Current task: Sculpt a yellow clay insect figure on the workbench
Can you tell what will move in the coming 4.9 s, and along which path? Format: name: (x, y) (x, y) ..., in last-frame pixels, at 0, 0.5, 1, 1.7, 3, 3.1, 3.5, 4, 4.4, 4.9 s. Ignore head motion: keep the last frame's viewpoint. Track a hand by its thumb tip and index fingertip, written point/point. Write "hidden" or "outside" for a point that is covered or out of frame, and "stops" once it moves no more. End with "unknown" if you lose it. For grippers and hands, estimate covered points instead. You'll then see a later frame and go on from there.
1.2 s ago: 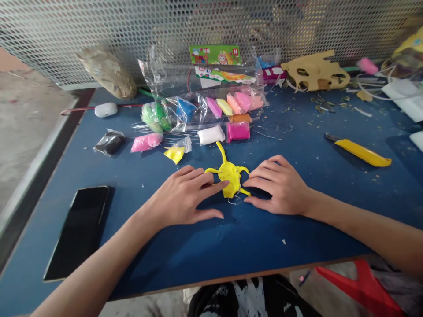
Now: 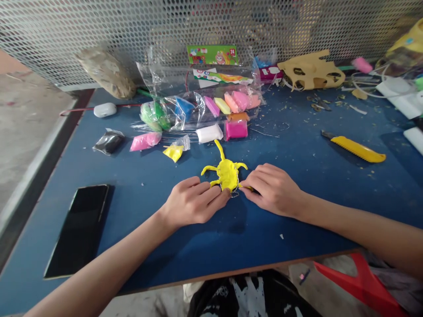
left hand: (227, 194)/(220, 197) (227, 193)/(220, 199) (227, 194)/(219, 200) (228, 194)/(219, 199) (229, 194)/(222, 198) (230, 194)/(221, 197) (234, 192)/(230, 188) (231, 192)/(225, 196) stops
right hand: (244, 188)/(245, 189) (244, 186)/(249, 190) (245, 187)/(247, 189) (251, 192)/(241, 189) (245, 188)/(237, 185) (244, 186)/(239, 182) (245, 187)/(241, 184) (246, 193)/(239, 192) (245, 189)/(239, 189) (246, 188)/(241, 189)

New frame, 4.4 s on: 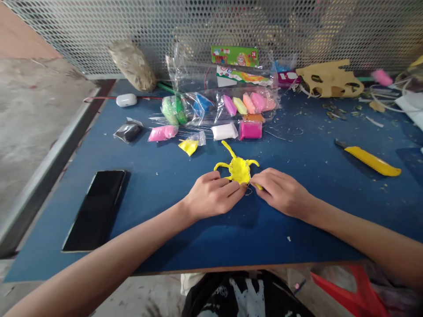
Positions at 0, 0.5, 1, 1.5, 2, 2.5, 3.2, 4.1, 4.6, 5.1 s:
left hand: (243, 187)/(236, 192) (242, 187)/(236, 191) (243, 187)/(236, 192) (243, 187)/(238, 189) (244, 188)/(239, 190) (246, 203)/(246, 181) (233, 209)/(238, 185) (234, 200)/(237, 175) (234, 196)/(237, 176) (235, 197)/(237, 177)
right hand: (256, 187)/(250, 186) (257, 186)/(252, 186) (257, 191)/(249, 191) (258, 182)/(255, 185) (258, 182)/(256, 184) (260, 186)/(257, 182) (259, 210)/(243, 183) (257, 217)/(246, 176) (256, 216)/(244, 176) (253, 206)/(239, 159)

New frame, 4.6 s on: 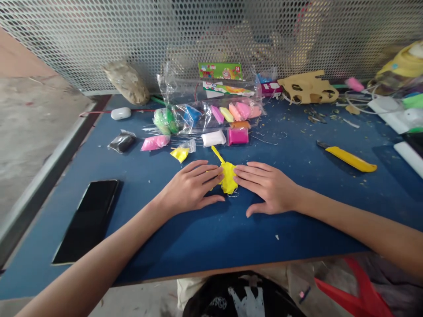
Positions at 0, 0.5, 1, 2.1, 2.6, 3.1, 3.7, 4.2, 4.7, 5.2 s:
left hand: (224, 199)/(226, 180) (224, 200)/(226, 181) (230, 208)/(234, 178) (227, 186)/(221, 169) (226, 183)/(220, 168) (225, 182)/(223, 164) (221, 215)/(232, 176) (221, 220)/(234, 185) (228, 223)/(238, 178) (235, 233)/(241, 180)
right hand: (245, 218)/(233, 180) (241, 208)/(227, 163) (243, 201)/(227, 162) (237, 207)/(226, 164) (235, 198)/(227, 163) (239, 194)/(230, 166) (251, 217)/(229, 180) (254, 220)/(228, 187) (258, 205)/(239, 160) (250, 205)/(234, 166)

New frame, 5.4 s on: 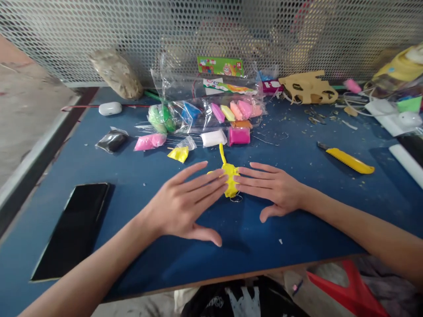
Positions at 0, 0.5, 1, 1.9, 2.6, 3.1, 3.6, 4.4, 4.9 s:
left hand: (223, 243)/(236, 192) (223, 215)/(231, 181) (222, 214)/(230, 181) (228, 191)/(231, 181) (240, 250)/(219, 203) (251, 227)/(228, 193) (242, 227)/(227, 198) (244, 200)/(225, 185) (229, 191)/(218, 182)
right hand: (254, 218)/(235, 187) (249, 221)/(229, 182) (250, 221)/(231, 183) (252, 226)/(231, 200) (245, 224)/(225, 195) (248, 229)/(226, 186) (247, 230)/(224, 193) (245, 223)/(230, 176) (242, 214)/(224, 176)

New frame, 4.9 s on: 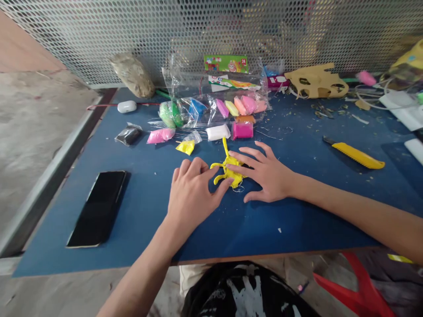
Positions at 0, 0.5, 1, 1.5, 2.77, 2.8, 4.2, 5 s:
small bag of yellow clay: (188, 145) (188, 145) (191, 144) (210, 148) (220, 166) (220, 165) (224, 153) (223, 163)
left hand: (230, 180)/(220, 172) (228, 187)/(223, 181) (194, 153)/(180, 142) (199, 152)/(209, 147) (221, 159)/(222, 151) (221, 159)/(222, 151) (228, 166)/(226, 155) (228, 170)/(223, 165)
right hand: (242, 202)/(226, 166) (240, 200)/(219, 173) (201, 144)/(204, 142) (215, 151)/(215, 142) (233, 164)/(228, 155) (232, 164)/(228, 155) (237, 157)/(234, 146) (227, 169)/(226, 160)

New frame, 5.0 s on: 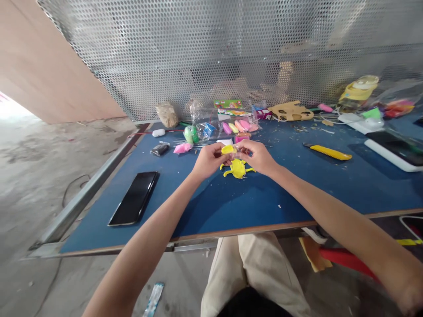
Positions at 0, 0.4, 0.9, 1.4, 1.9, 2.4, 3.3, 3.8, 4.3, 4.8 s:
small bag of yellow clay: (229, 151) (230, 149) (230, 151) (202, 150) stops
small pinch of yellow clay: hidden hidden hidden (271, 120) (244, 158) (244, 161) hidden hidden hidden hidden
left hand: (233, 156)/(229, 156) (230, 153)/(230, 150) (232, 153)/(229, 153) (205, 150)/(199, 145) (235, 168)/(236, 150) (241, 164)/(244, 161) (236, 173)/(244, 175) (239, 177)/(244, 178) (239, 178)/(243, 180) (239, 180)/(245, 175)
right hand: (232, 155)/(231, 152) (235, 153)/(233, 151) (234, 155)/(231, 152) (271, 118)/(267, 119) (242, 156)/(239, 148) (243, 167)/(242, 163) (246, 173)/(243, 173) (248, 173)/(246, 175) (247, 174)/(244, 173) (248, 164)/(246, 165)

